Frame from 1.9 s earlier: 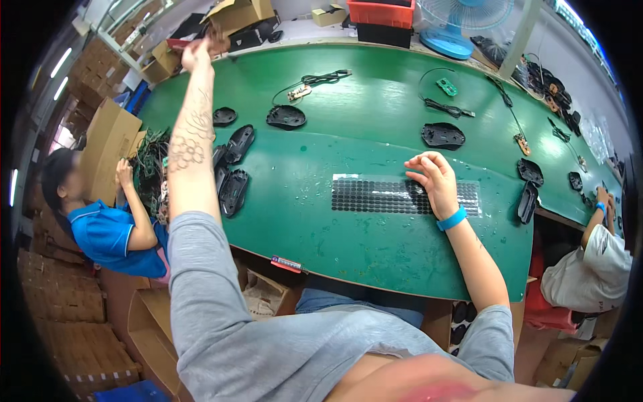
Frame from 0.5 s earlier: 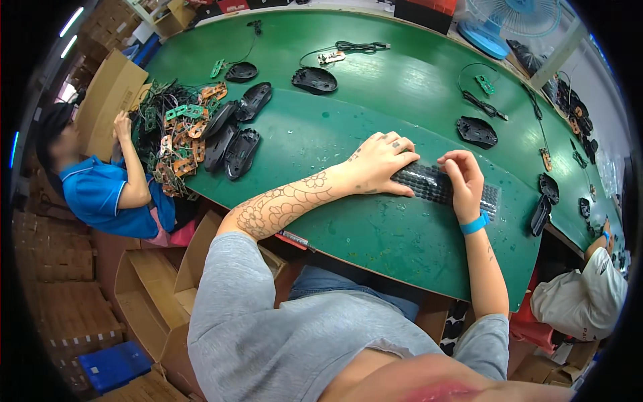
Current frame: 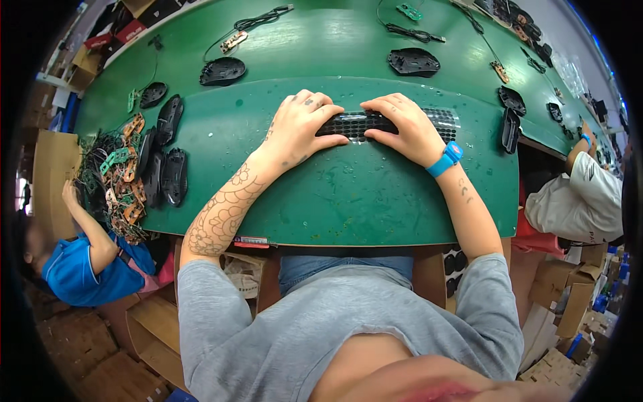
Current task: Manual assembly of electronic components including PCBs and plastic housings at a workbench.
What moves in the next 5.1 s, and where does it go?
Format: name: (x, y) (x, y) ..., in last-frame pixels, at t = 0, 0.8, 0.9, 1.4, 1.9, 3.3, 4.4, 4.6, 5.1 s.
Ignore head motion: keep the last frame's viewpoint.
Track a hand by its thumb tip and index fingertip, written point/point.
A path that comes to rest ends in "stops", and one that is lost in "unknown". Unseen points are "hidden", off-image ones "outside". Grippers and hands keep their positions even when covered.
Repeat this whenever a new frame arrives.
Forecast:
clear sheet of black adhesive pads: (362, 124) (361, 113) (362, 117) (366, 137) (368, 156) (369, 156) (365, 156) (364, 161) (358, 126)
left hand: (342, 138)/(339, 113) (326, 116)/(324, 101) (331, 117)/(332, 100) (343, 140)/(348, 122) (349, 161)/(354, 145) (347, 158)/(360, 148) (339, 158)/(351, 150) (339, 159)/(352, 151) (330, 125)/(339, 111)
right hand: (370, 134)/(367, 109) (382, 119)/(383, 109) (382, 121)/(382, 110) (388, 136)/(387, 126) (396, 165)/(392, 154) (392, 161)/(388, 152) (385, 163)/(379, 152) (384, 163)/(380, 154) (383, 135)/(381, 116)

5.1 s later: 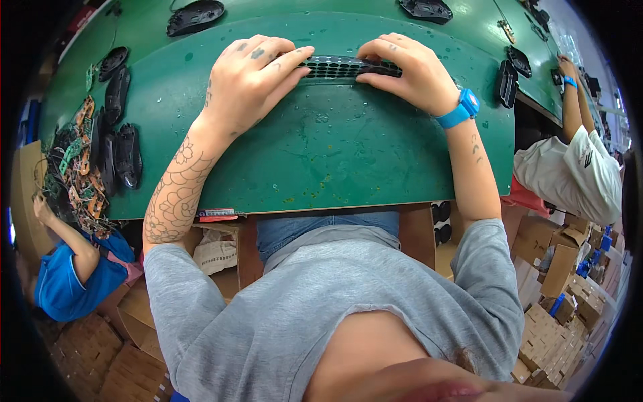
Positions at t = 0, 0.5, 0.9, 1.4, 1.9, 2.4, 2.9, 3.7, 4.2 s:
clear sheet of black adhesive pads: (336, 67) (340, 69) (346, 62) (348, 54) (347, 61) (346, 73) (341, 60) (335, 34) (339, 27)
left hand: (300, 67)/(310, 50) (311, 79)/(319, 44) (308, 78)/(317, 31) (306, 74)/(314, 27) (309, 74)/(310, 53) (314, 75)/(312, 65) (300, 57)/(294, 56) (254, 35)/(248, 32) (240, 32)/(236, 29)
right hand: (366, 78)/(363, 55) (369, 76)/(356, 41) (373, 71)/(355, 28) (374, 60)/(359, 34) (367, 68)/(351, 49) (355, 74)/(350, 61) (367, 61)/(370, 57) (407, 41)/(408, 36) (424, 38)/(424, 33)

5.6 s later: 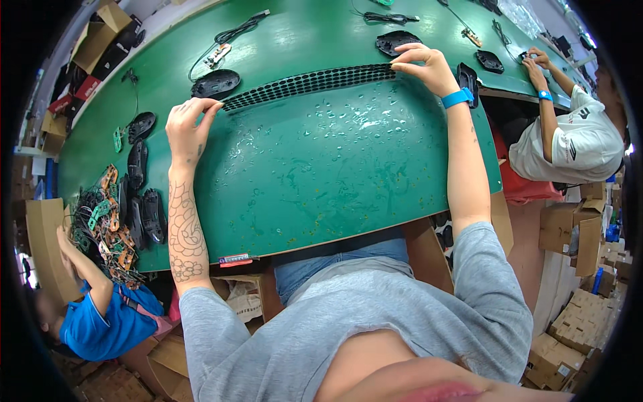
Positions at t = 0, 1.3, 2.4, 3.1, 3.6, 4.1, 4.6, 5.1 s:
clear sheet of black adhesive pads: (309, 81) (309, 96) (310, 107) (308, 105) (309, 107) stops
left hand: (219, 108)/(214, 107) (261, 117)/(260, 99) (290, 139)/(297, 110) (298, 147)/(303, 116) (296, 146)/(300, 115) unknown
right hand: (394, 70)/(392, 64) (354, 94)/(341, 64) (327, 131)/(311, 84) unknown

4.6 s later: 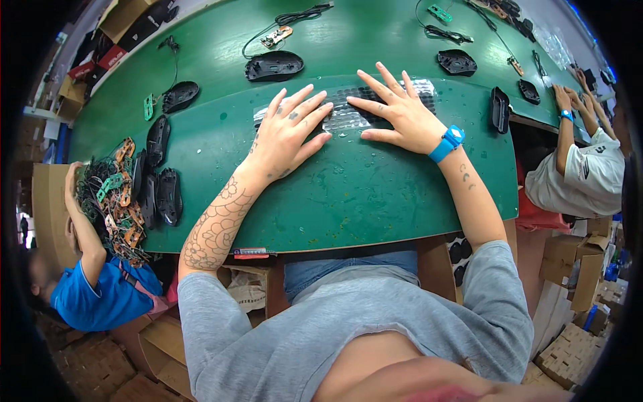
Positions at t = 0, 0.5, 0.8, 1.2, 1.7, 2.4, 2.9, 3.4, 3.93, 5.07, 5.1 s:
left hand: (327, 137)/(332, 108) (308, 115)/(308, 91) (305, 113)/(306, 94) (294, 112)/(298, 108) (299, 116)/(303, 111) (295, 120)/(300, 116) (307, 134)/(310, 122) (310, 134)/(312, 125) (311, 134)/(314, 121) (293, 129)/(295, 122) (290, 127)/(291, 123)
right hand: (362, 136)/(353, 96) (366, 131)/(360, 102) (369, 122)/(372, 101) (379, 110)/(384, 102) (412, 82)/(404, 89) (427, 75)/(416, 83) (387, 105)/(374, 105) (375, 112)/(366, 105) (372, 112)/(363, 106) (400, 103)/(407, 109) (401, 103)/(409, 109)

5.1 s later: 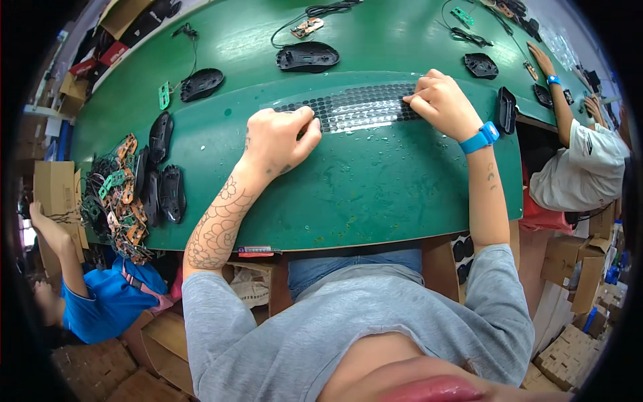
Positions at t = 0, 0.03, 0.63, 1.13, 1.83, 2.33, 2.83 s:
left hand: (306, 125)/(307, 118) (303, 123)/(303, 119) (330, 138)/(336, 107) (334, 139)/(342, 107) stops
right hand: (413, 102)/(419, 107) (414, 101)/(420, 107) (370, 96)/(355, 76) (349, 92)/(330, 74) (350, 92)/(338, 79) stops

